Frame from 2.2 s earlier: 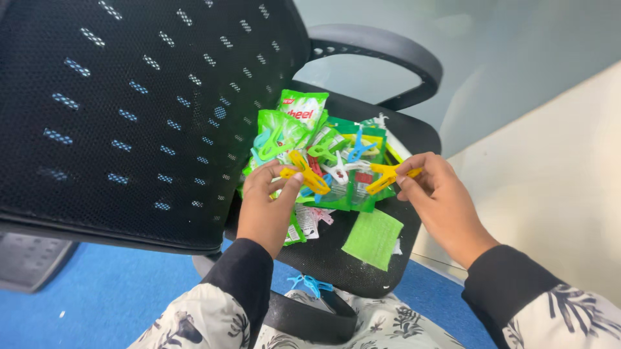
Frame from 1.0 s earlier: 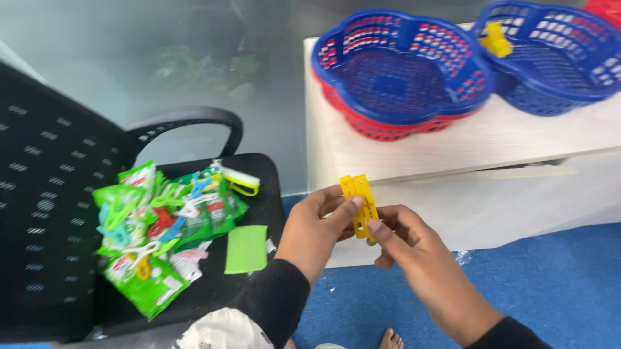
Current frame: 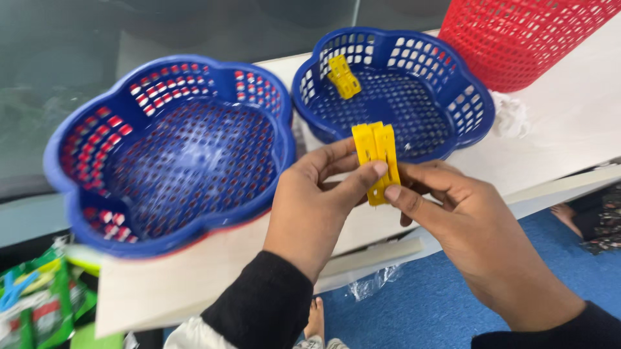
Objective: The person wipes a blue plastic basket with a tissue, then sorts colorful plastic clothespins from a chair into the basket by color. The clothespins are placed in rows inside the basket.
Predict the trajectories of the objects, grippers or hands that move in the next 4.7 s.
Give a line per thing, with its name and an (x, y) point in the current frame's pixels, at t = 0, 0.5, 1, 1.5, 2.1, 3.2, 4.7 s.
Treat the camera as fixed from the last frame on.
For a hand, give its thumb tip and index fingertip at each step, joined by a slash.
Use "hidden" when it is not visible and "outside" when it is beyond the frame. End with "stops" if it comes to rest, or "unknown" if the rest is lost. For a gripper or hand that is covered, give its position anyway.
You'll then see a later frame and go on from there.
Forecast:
yellow clothespin: (367, 163) (381, 65) (365, 60) (355, 63) (358, 68) (358, 68) hidden
yellow clothespin: (386, 160) (395, 57) (375, 51) (363, 59) (366, 66) (366, 66) hidden
left hand: (376, 169)/(361, 148) (393, 50)/(376, 52) (385, 58)/(353, 57) (376, 65)/(342, 64) (382, 49)/(361, 51) (313, 269)/(305, 231) outside
right hand: (400, 198)/(386, 181) (387, 80)/(406, 58) (376, 65)/(385, 54) (369, 66)/(370, 59) (389, 74)/(387, 65) (391, 252)/(379, 225) outside

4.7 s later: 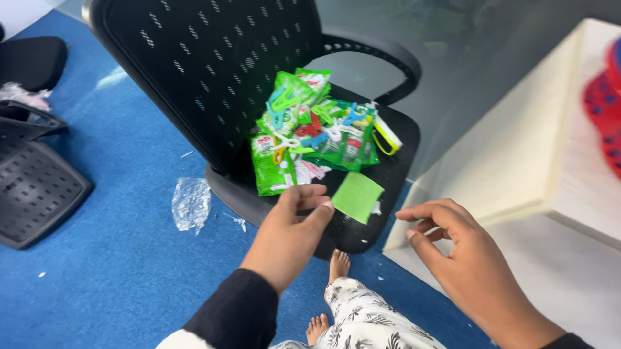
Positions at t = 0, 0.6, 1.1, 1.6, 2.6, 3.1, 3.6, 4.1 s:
yellow clothespin: (279, 153) (279, 153) (286, 147) (296, 144) (292, 146) (275, 130) (301, 151) (545, 206)
white clothespin: (287, 144) (287, 144) (295, 147) (303, 144) (300, 144) (285, 131) (310, 169) (549, 236)
white clothespin: (333, 131) (333, 131) (333, 131) (333, 131) (336, 140) (353, 157) (394, 195) (551, 224)
blue clothespin: (315, 141) (315, 141) (315, 141) (315, 141) (314, 155) (308, 161) (328, 184) (328, 184)
left hand: (328, 207)/(322, 193) (290, 163)/(268, 153) (293, 160)/(278, 153) (301, 159)/(297, 137) (301, 154)/(288, 149) (290, 136)/(278, 132) (318, 166)/(316, 158) (592, 243)/(540, 234)
right hand: (408, 234)/(401, 217) (346, 157)/(341, 154) (343, 152)/(338, 145) (329, 149)/(337, 138) (338, 147)/(338, 150) (356, 172)/(351, 170) (406, 218)/(400, 213) (580, 269)/(529, 258)

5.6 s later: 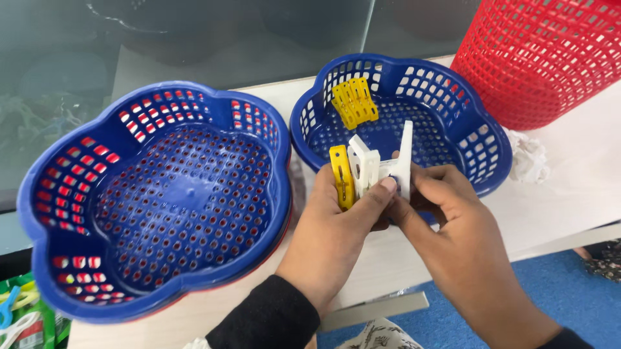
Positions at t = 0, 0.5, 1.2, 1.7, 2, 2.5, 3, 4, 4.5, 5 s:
yellow clothespin: (342, 176) (377, 153) (376, 140) (380, 140) (365, 137) (374, 133) (366, 121) (375, 108) (384, 100) (365, 104)
white clothespin: (364, 167) (396, 139) (395, 133) (396, 133) (381, 130) (392, 123) (380, 108) (421, 89) (408, 85) (409, 83)
white clothespin: (398, 167) (427, 136) (425, 107) (399, 102) (397, 98) (399, 100) (400, 83) stops
left hand: (387, 181)/(378, 170) (439, 138)/(422, 135) (436, 125)/(415, 131) (430, 122)/(408, 127) (412, 118)/(384, 120) (423, 108)/(397, 114) (392, 99)/(402, 111) (394, 86)/(388, 95) (400, 74)/(373, 77) (380, 87)/(362, 85)
right hand: (393, 203)/(390, 174) (438, 164)/(436, 147) (445, 123)/(456, 116) (415, 117)/(424, 115) (411, 112)/(418, 111) (410, 113)/(427, 101) (414, 113)/(405, 102) (428, 84)/(435, 73) (415, 79)/(417, 71) (403, 88)/(401, 83)

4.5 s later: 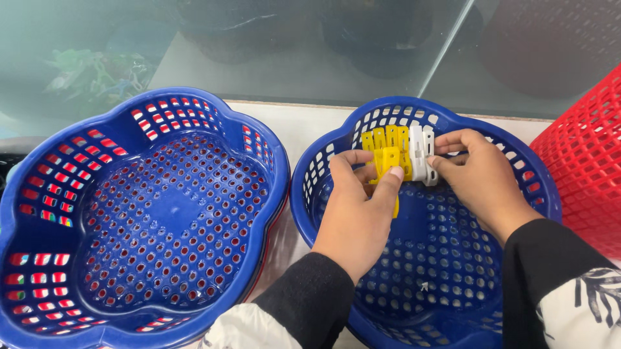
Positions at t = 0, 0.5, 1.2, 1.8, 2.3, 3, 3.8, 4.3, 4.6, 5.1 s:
yellow clothespin: (388, 173) (368, 168) (362, 168) (358, 167) (358, 156) stops
left hand: (397, 172)/(369, 157) (374, 173)/(358, 157) (374, 203)/(351, 175) (379, 191)/(347, 163) (369, 257)/(374, 220) outside unknown
right hand: (432, 160)/(437, 148) (406, 179)/(406, 168) (372, 207)/(363, 181) (383, 215)/(382, 202) (391, 237)/(387, 216) outside outside outside outside outside

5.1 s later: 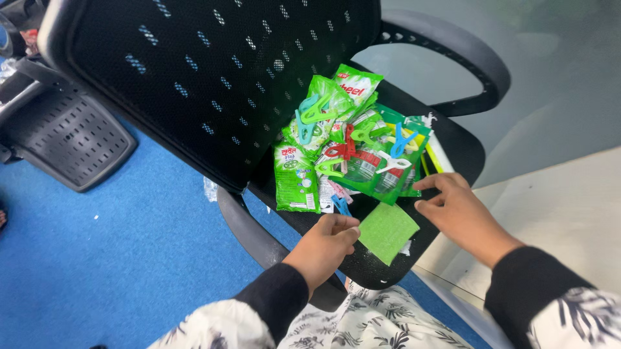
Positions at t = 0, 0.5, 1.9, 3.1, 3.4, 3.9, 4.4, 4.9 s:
white clothespin: (393, 163) (389, 162) outside hidden hidden hidden outside hidden
left hand: (357, 230)/(357, 226) (367, 177)/(364, 178) outside/(536, 345) unknown
right hand: (417, 205)/(416, 189) (396, 176)/(404, 159) outside unknown

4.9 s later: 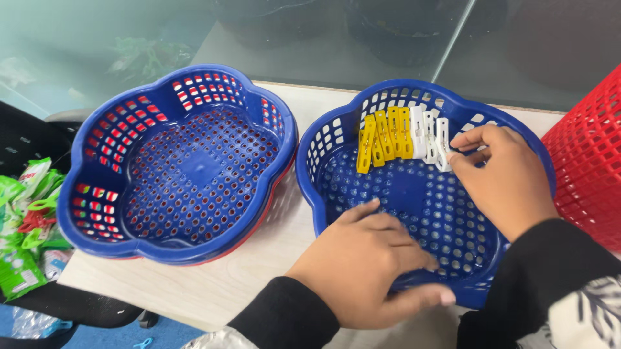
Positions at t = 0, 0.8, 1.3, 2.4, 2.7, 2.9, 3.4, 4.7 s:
white clothespin: (442, 143) (207, 213) hidden hidden hidden hidden hidden hidden
blue clothespin: (55, 256) (55, 256) (55, 256) (55, 256) (68, 245) (68, 243) (37, 241) (40, 215)
left hand: (446, 305)/(424, 268) outside/(60, 325) outside (23, 261)/(32, 254) (47, 260)/(55, 258) (57, 260)/(66, 261) (55, 237)/(73, 245) (38, 210)/(69, 219)
right hand: (453, 160)/(459, 148) (172, 270)/(157, 271) outside (80, 265)/(80, 255) (80, 266)/(82, 257) (76, 264)/(82, 253) (34, 255)/(42, 251) (65, 207)/(63, 199)

